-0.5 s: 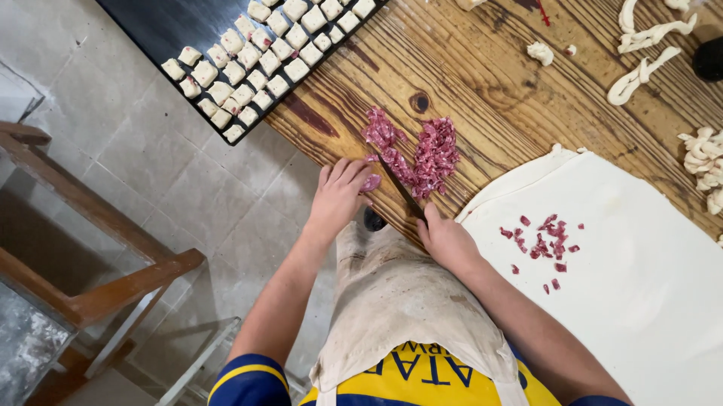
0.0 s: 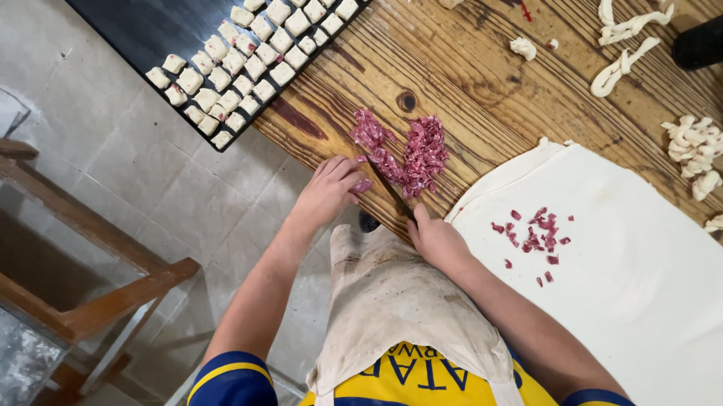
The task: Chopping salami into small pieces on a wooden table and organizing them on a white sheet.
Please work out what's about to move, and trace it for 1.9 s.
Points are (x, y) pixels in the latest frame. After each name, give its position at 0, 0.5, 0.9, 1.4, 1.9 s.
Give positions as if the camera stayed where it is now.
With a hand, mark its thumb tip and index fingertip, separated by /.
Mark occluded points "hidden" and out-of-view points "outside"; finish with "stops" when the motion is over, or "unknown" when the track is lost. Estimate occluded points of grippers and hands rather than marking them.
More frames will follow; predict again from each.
salami slice: (361, 185) (352, 181) (350, 178) (345, 171) (350, 181)
left hand: (360, 206)/(362, 178) (354, 189)/(351, 182) (352, 188)/(350, 183) (351, 187)/(349, 184) (346, 190)/(347, 187)
right hand: (406, 226)/(417, 220) (390, 200)/(387, 198) (382, 198)/(373, 198) (377, 190)/(368, 188) (392, 193)/(384, 190)

